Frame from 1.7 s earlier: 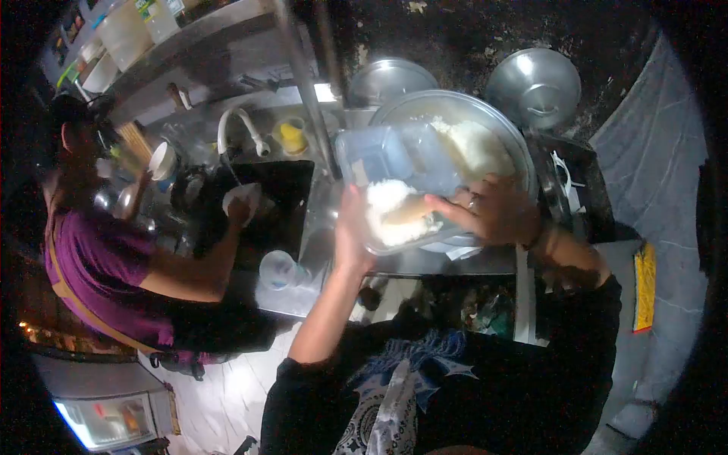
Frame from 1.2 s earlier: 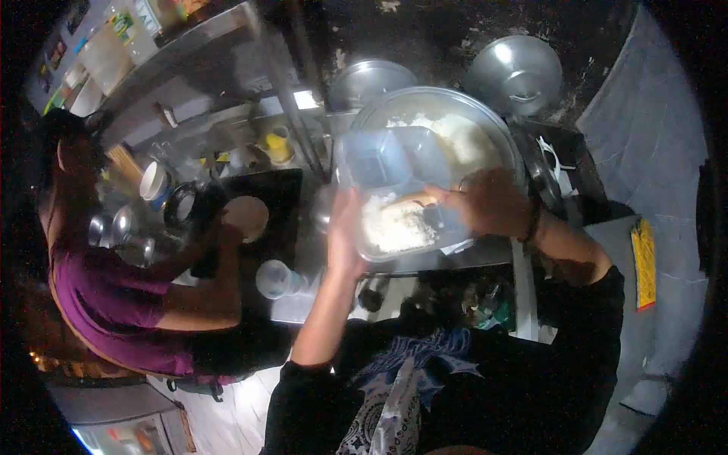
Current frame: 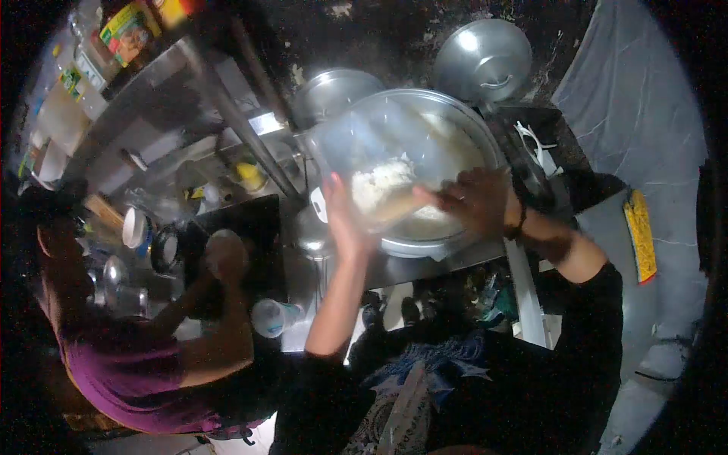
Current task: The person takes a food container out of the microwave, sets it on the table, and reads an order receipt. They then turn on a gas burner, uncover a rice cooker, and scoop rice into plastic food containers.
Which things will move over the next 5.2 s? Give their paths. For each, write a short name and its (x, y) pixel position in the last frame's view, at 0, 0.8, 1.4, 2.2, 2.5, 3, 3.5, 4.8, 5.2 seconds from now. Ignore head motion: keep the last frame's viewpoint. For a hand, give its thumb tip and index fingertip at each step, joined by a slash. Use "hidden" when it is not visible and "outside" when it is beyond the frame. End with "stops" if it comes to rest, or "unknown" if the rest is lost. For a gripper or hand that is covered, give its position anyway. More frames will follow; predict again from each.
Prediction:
clear plastic compartment food container: (381, 168) (329, 162) (331, 160) (357, 166) (357, 167) (366, 172) (376, 177) (400, 168) (532, 145)
wooden rice paddle: (407, 204) (453, 172) (436, 219) (417, 139) (413, 177) (417, 196) (415, 170) hidden hidden
left hand: (336, 177)/(345, 163) (331, 190)/(292, 188) (337, 185)/(293, 185) (323, 184)/(323, 172) (327, 181)/(317, 167) (331, 182)/(327, 173) (333, 184)/(340, 175) (379, 191)/(352, 165) (375, 174)/(371, 163)
right hand: (453, 206)/(425, 190) (476, 181)/(464, 175) (464, 221)/(451, 215) (470, 164)/(438, 140) (466, 189)/(433, 166) (465, 191)/(427, 175) (461, 185)/(430, 165) (450, 141)/(452, 137) (584, 164)/(587, 157)

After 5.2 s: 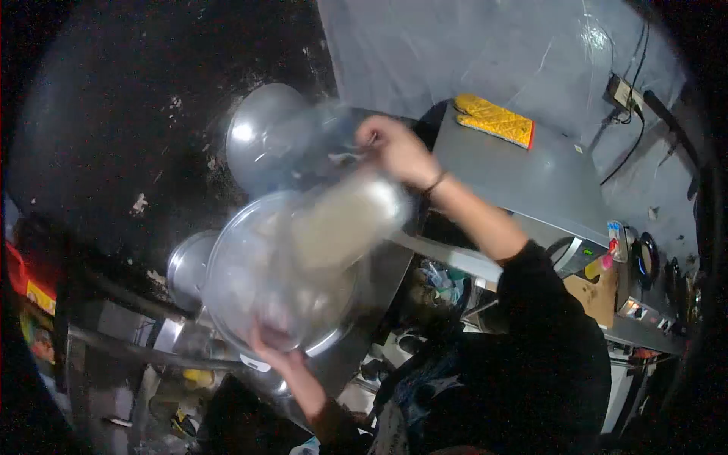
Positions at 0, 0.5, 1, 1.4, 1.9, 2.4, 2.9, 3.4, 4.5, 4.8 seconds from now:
clear plastic compartment food container: (330, 188) (495, 165) (493, 171) stops
clear plastic compartment food container: (279, 284) (226, 303) (212, 339) (215, 344) (218, 343) (219, 342) (216, 346) (217, 332) (252, 317) (251, 318)
wooden rice paddle: hidden hidden (298, 268) (278, 225) (295, 230) (306, 262) (324, 304) (323, 274) (269, 318) (261, 324)
left hand: (251, 324)/(246, 313) (219, 338)/(216, 332) (233, 365)/(218, 379) (237, 366)/(223, 382) (240, 366)/(226, 383) (240, 364)/(224, 381) (237, 364)/(221, 381) (224, 355)/(214, 357) (237, 343)/(247, 323) (230, 349)/(239, 329)
right hand: (376, 157)/(374, 149) (499, 139)/(504, 125) (311, 265)/(306, 259) (282, 226)/(269, 223) (302, 231)/(302, 226) (324, 258)/(324, 254) (342, 295)/(328, 301) (328, 274)/(331, 274) (295, 287)/(266, 303) (283, 286)/(259, 304)

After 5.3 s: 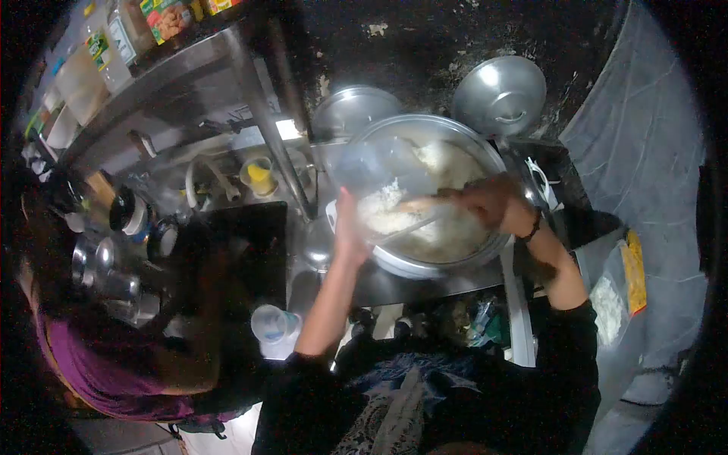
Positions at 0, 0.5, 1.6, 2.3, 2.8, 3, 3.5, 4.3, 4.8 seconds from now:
clear plastic compartment food container: (387, 191) (379, 192) (379, 204) (369, 188) (373, 176) (370, 174) (344, 167) (333, 166) (364, 191)
wooden rice paddle: (421, 204) (421, 209) (410, 217) (403, 221) (411, 198) (411, 188) (460, 174) (431, 245) (441, 187)
left hand: (343, 190)/(372, 188) (336, 190)/(361, 186) (325, 206)/(361, 206) (319, 193)/(353, 189) (329, 184)/(351, 176) (329, 179)/(351, 172) (320, 189)/(317, 177) (329, 204)/(307, 194) (322, 209)/(338, 196)
right hand: (471, 203)/(448, 187) (466, 206)/(441, 196) (453, 219)/(427, 208) (457, 216)/(427, 206) (454, 210)/(431, 192) (464, 210)/(437, 187) (479, 190)/(471, 172) (443, 251)/(436, 248) (464, 204)/(454, 191)

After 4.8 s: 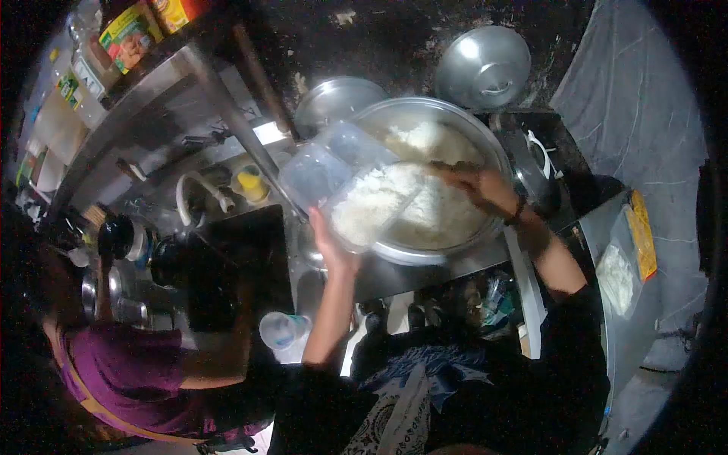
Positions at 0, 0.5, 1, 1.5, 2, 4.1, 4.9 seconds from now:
clear plastic compartment food container: (350, 185) (353, 191) (358, 188) (343, 200) (299, 233) (363, 230) (448, 177)
wooden rice paddle: (430, 171) (418, 178) (409, 189) (387, 213) (342, 204) hidden hidden
left hand: (309, 211)/(325, 194) (315, 211)/(331, 196) (311, 202)/(342, 191) (297, 208)/(333, 196) (254, 250)/(280, 229) (352, 246)/(323, 236) (369, 208)/(404, 187)
right hand: (457, 186)/(445, 174) (463, 186)/(438, 170) (460, 192)/(427, 178) (438, 205)/(406, 202) (386, 199)/(360, 194) (414, 186)/(411, 170) (481, 148)/(482, 147)

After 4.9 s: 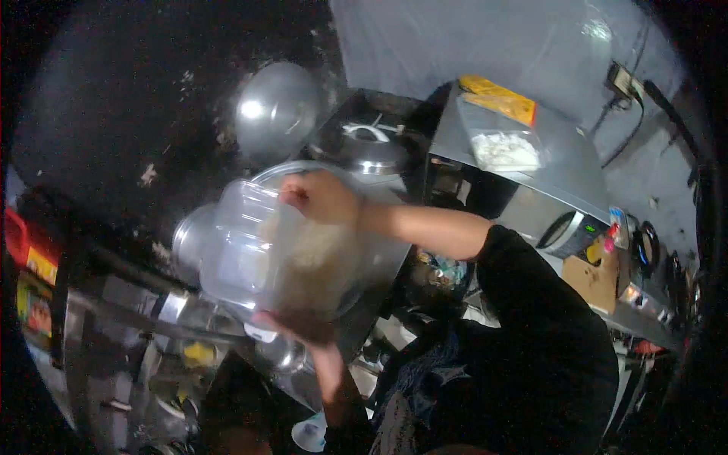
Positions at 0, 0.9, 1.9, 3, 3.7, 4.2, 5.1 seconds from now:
clear plastic compartment food container: (284, 245) (497, 129) (493, 118) (482, 125) (495, 124) stops
clear plastic compartment food container: (276, 267) (297, 243) (306, 234) (357, 209) (220, 260) (221, 296) (219, 303)
wooden rice paddle: hidden hidden hidden hidden (322, 228) (298, 243) (310, 246)
left hand: (257, 314)/(273, 274) (254, 268)/(259, 253) (259, 267)/(266, 250) (334, 232)/(333, 219) (214, 309)/(206, 295) (243, 339)/(221, 336) (236, 334)/(220, 333)
right hand: (292, 199)/(292, 197) (545, 141)/(543, 143) (534, 116)/(536, 122) (521, 99)/(526, 98) (472, 139)/(469, 123) (312, 239)/(305, 239) (330, 233)/(319, 239)

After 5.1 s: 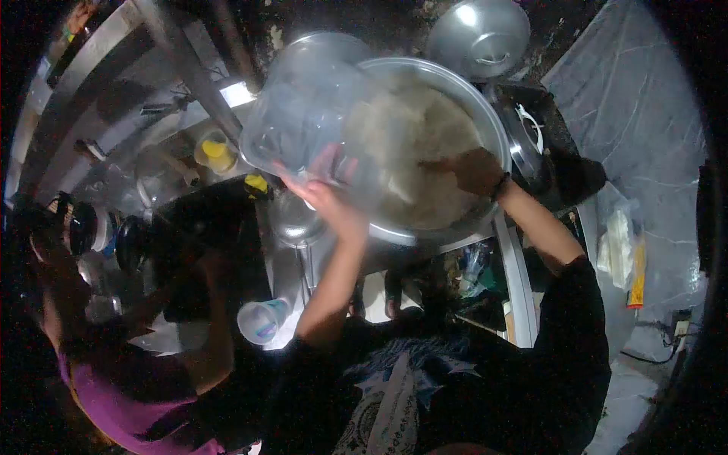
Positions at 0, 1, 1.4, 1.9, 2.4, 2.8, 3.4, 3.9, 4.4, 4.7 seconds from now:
clear plastic compartment food container: (318, 134) (328, 128) (327, 126) (386, 135) (390, 135) (386, 138) (391, 139) (392, 139) (389, 143) (346, 120)
wooden rice paddle: (438, 166) (416, 207) (448, 188) (414, 153) (415, 149) (415, 154) (410, 161) (410, 156) (425, 174) (488, 129)
left hand: (313, 185)/(281, 163) (324, 178)/(280, 165) (331, 154)/(293, 149) (344, 138)/(361, 135) (343, 140)/(357, 137) (343, 138)/(356, 134) (349, 138)/(357, 133) (351, 137)/(367, 133) (346, 136)/(364, 130) (330, 157)/(323, 143)
right hand: (458, 172)/(443, 166) (442, 207)/(424, 205) (461, 194)/(457, 194) (443, 152)/(417, 142) (463, 141)/(440, 133) (461, 149)/(440, 143) (457, 159)/(426, 150) (456, 156)/(432, 143) (468, 174)/(440, 160) (510, 142)/(503, 134)

